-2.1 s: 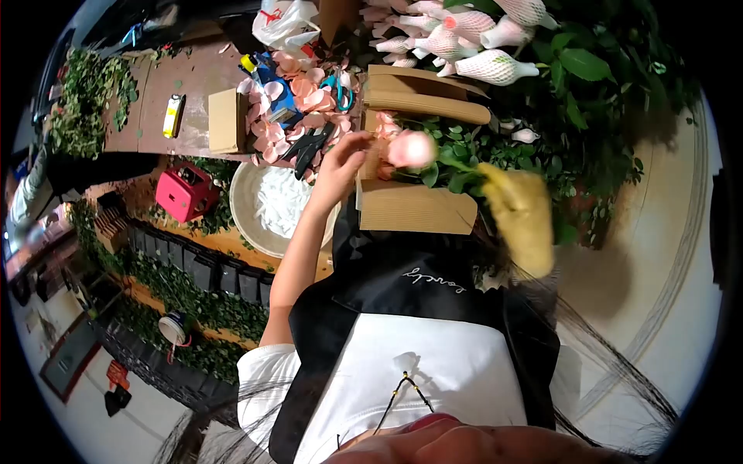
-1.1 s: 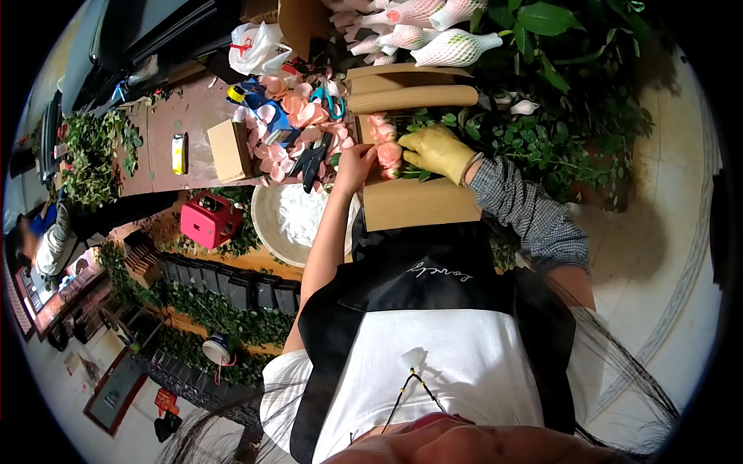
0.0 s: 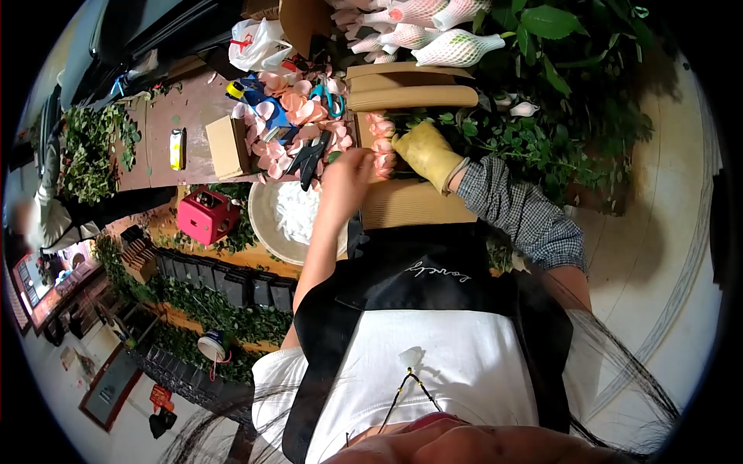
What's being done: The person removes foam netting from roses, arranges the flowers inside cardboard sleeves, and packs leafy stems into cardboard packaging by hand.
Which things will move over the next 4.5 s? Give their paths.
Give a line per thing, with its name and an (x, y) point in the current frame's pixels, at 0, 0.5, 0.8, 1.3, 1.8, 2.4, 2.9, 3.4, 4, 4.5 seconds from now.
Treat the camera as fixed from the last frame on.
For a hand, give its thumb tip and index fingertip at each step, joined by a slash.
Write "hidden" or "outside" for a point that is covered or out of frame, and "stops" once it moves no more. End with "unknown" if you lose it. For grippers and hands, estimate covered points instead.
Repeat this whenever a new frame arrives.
large corrugated cardboard sheet: (416, 148) (415, 130) (413, 123) (414, 126) (416, 113) (431, 178) (418, 178) stops
small cardboard spacer: (224, 146) (224, 146) (224, 146) (224, 146) (224, 146) (224, 146) (224, 146) (226, 146) (253, 141) (212, 138)
left hand: (370, 157)/(369, 150) (410, 161)/(402, 158) (416, 160)/(406, 153) (415, 159)/(407, 156) (415, 160)/(401, 156) (369, 168)/(365, 161) (362, 133)/(362, 141) (233, 144)/(216, 142) (272, 152)/(213, 134) (231, 146)/(189, 143)
right hand: (407, 147)/(408, 145) (400, 139)/(403, 132) (395, 122)/(405, 121) (397, 125)/(395, 116) (502, 122)/(491, 108) (411, 153)/(395, 124) (407, 162)/(390, 129) stops

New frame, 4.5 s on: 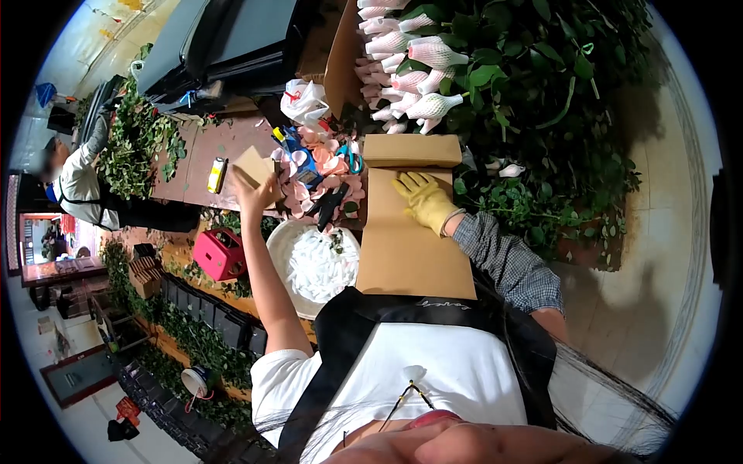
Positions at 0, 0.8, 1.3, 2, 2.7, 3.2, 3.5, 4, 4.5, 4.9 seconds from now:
large corrugated cardboard sheet: (412, 226) (412, 226) (418, 195) (423, 182) (422, 183) (426, 182) (425, 183) (426, 184) (411, 190) (411, 190)
small cardboard spacer: (253, 167) (389, 201) (395, 194) (410, 192) (411, 184) stops
peach rose with leafy stem: hidden hidden hidden hidden hidden hidden (543, 150) (569, 150) (433, 217) (428, 214)
white foam net sleeve: hidden hidden hidden hidden hidden hidden (512, 118) (537, 125) (404, 212) hidden
left hand: (269, 176)/(235, 165) (394, 195)/(388, 197) (416, 225)/(405, 211) (410, 237)/(413, 223) (409, 237)/(413, 220) (413, 236)/(415, 219) (412, 236)/(416, 218) (417, 245)/(412, 220) (409, 221)/(405, 213) (407, 224)/(401, 212)
right hand: (406, 211)/(397, 180) (404, 215)/(392, 177) (405, 212)/(398, 177) (514, 216)/(520, 206) (577, 160)/(572, 150) (568, 165)/(568, 154) (540, 189)/(544, 179) (586, 170)/(581, 160) (463, 227)/(461, 219) (569, 163)/(570, 155)

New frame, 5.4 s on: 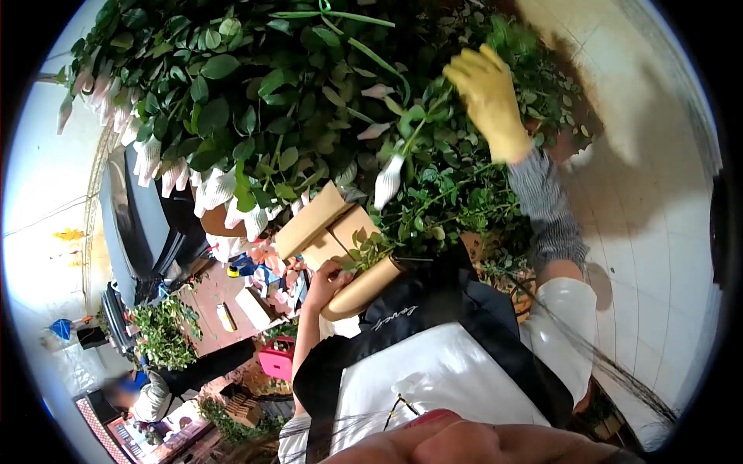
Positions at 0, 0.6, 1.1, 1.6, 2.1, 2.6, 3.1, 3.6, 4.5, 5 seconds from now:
peach rose with leafy stem: (420, 125) (373, 245) (368, 248) hidden hidden hidden hidden hidden hidden hidden
peach rose with leafy stem: hidden (434, 130) (437, 130) (387, 232) (376, 237) (369, 233) stops
peach rose with leafy stem: (417, 119) (417, 119) (417, 119) (417, 119) (417, 119) (422, 123) (410, 91) (390, 145) (369, 226) (361, 219)
white foam net sleeve: (388, 183) (333, 263) hidden hidden hidden hidden hidden hidden hidden hidden
white foam net sleeve: (389, 153) (389, 153) (389, 153) (321, 276) hidden hidden hidden hidden hidden hidden
white foam net sleeve: (373, 131) (373, 131) (373, 131) (373, 131) (373, 131) (373, 131) (364, 122) (320, 180) (312, 251) hidden
left hand: (350, 276)/(345, 270) (342, 276)/(335, 268) (345, 281)/(337, 261) (343, 279)/(330, 260) (336, 275)/(331, 264) (336, 275)/(332, 261) (336, 275)/(331, 261) (335, 275)/(329, 258) (336, 274)/(315, 255) (336, 272)/(319, 250)
right hand: (456, 86)/(447, 78) (413, 236)/(412, 235) (474, 105)/(476, 99) (425, 198)/(421, 202) (445, 139)/(442, 128) (495, 125)/(487, 117) (453, 65)/(451, 57) (477, 120)/(458, 113) (411, 210)/(408, 208) (429, 158)/(422, 141)

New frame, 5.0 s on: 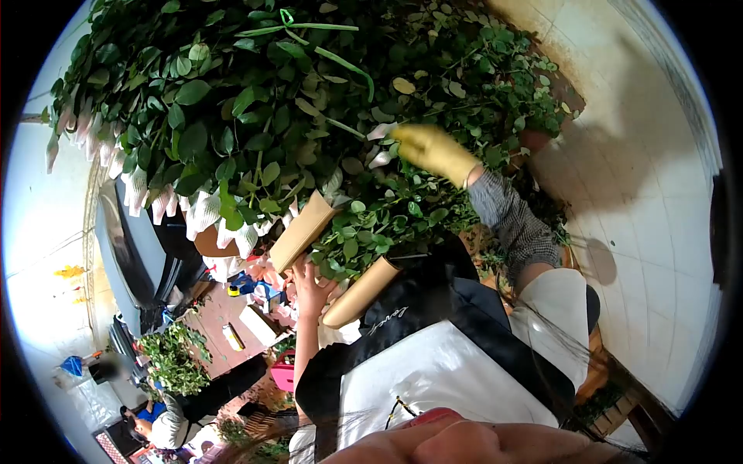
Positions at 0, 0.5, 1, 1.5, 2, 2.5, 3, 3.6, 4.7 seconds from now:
peach rose with leafy stem: hidden hidden hidden (349, 274) (349, 274) (348, 278) (332, 283) stops
peach rose with leafy stem: hidden hidden hidden (370, 246) (370, 246) (370, 246) (358, 254) (338, 263) (338, 263)
peach rose with leafy stem: (360, 232) (360, 232) (360, 232) (360, 232) (360, 232) (360, 232) (360, 232) (360, 232) (335, 230)
peach rose with leafy stem: (420, 123) (437, 74) (337, 243) (349, 227) (344, 222) (344, 222) (344, 222) (344, 222) (331, 230)
white foam net sleeve: hidden hidden hidden (340, 286) (340, 286) (284, 310) hidden hidden hidden
white foam net sleeve: (381, 131) (378, 94) (302, 267) (316, 248) (303, 257) stops
left hand: (334, 280)/(314, 260) (334, 278)/(313, 261) (336, 277)/(318, 263) (335, 274)/(316, 261) (314, 291)/(319, 289) (282, 313)/(288, 312) (310, 288)/(312, 289) (300, 275)/(307, 278) (304, 265)/(309, 268)
right hand: (410, 155)/(401, 139) (480, 68)/(478, 62) (377, 226)/(374, 222) (381, 214)/(379, 209) (335, 272)/(316, 262) (351, 273)/(354, 267) (349, 259)/(350, 255) (340, 247)/(344, 247) (332, 242)/(336, 236)

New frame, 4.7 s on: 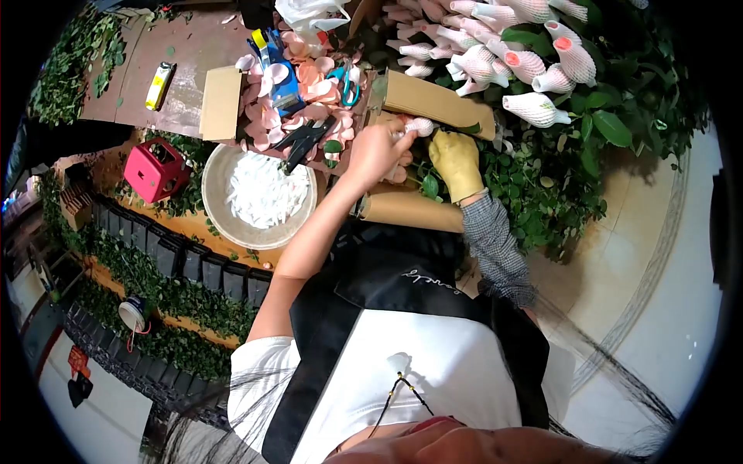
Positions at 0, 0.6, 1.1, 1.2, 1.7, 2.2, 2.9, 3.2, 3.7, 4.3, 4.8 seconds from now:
large corrugated cardboard sheet: (424, 155) (424, 155) (412, 151) (409, 150) (416, 149) (420, 143) (425, 148) (425, 155) stops
peach rose with leafy stem: (412, 180) (412, 180) (403, 178) (402, 177) (385, 179) (386, 180) (388, 180) (407, 186) stops
peach rose with leafy stem: (416, 162) (416, 162) (416, 162) (416, 162) (403, 166) (396, 162) (398, 164) stops
peach rose with leafy stem: (433, 132) (425, 131) (425, 131) (425, 131) (425, 131) (425, 131) (414, 134) (417, 132) (408, 136) (406, 139) (416, 142)
peach rose with leafy stem: (438, 132) (437, 133) (437, 133) (437, 133) (437, 133) (437, 133) (428, 131) (430, 131) (422, 129) (410, 124) (422, 129)
white foam net sleeve: (418, 126) (254, 192) hidden hidden hidden hidden hidden hidden hidden hidden hidden
left hand: (414, 136)/(402, 138) (265, 185)/(246, 176) (400, 221)/(393, 194) (393, 221)/(389, 192) (409, 193)/(401, 174) (409, 184)/(401, 173) (416, 188)/(405, 180) (398, 160)/(389, 147) (405, 143)/(394, 122) (403, 145)/(390, 123) (399, 143)/(386, 132)
right hand: (431, 142)/(439, 143) (440, 163)/(437, 148) (399, 182)/(405, 163) (398, 179)/(407, 160) (408, 174)/(399, 163) (418, 161)/(409, 139) (421, 152)/(424, 140) (420, 156)/(423, 140) (425, 147)/(427, 122) (418, 144)/(414, 124) (444, 239)/(444, 219)

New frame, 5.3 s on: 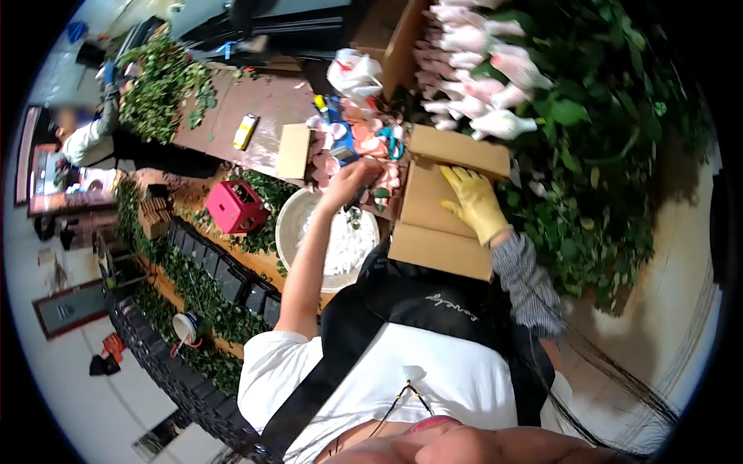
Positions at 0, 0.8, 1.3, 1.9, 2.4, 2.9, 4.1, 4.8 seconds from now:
large corrugated cardboard sheet: (447, 203) (446, 202) (439, 197) (452, 186) (452, 185) (446, 196) stops
small cardboard spacer: (293, 151) (407, 210) (419, 188) (435, 185) (433, 185) (438, 177) stops
leafy rose with netted bud: hidden hidden (571, 225) (564, 225) (564, 212) (495, 247) (464, 234) (478, 232)
leafy rose with netted bud: hidden hidden hidden hidden hidden hidden (515, 227) (491, 224)
left hand: (360, 162)/(371, 164) (409, 194)/(411, 186) (428, 187)/(413, 181) (432, 237)/(438, 211) (432, 237)/(437, 213) (437, 196)/(442, 197) (433, 222)/(433, 214) (425, 215)/(446, 200)
right hand: (447, 202)/(445, 168) (445, 192)/(443, 175) (443, 211)/(441, 182) (546, 232)/(550, 235) (583, 230)/(582, 229) (528, 259)/(529, 260) (541, 251)/(540, 256) (583, 211)/(592, 193)

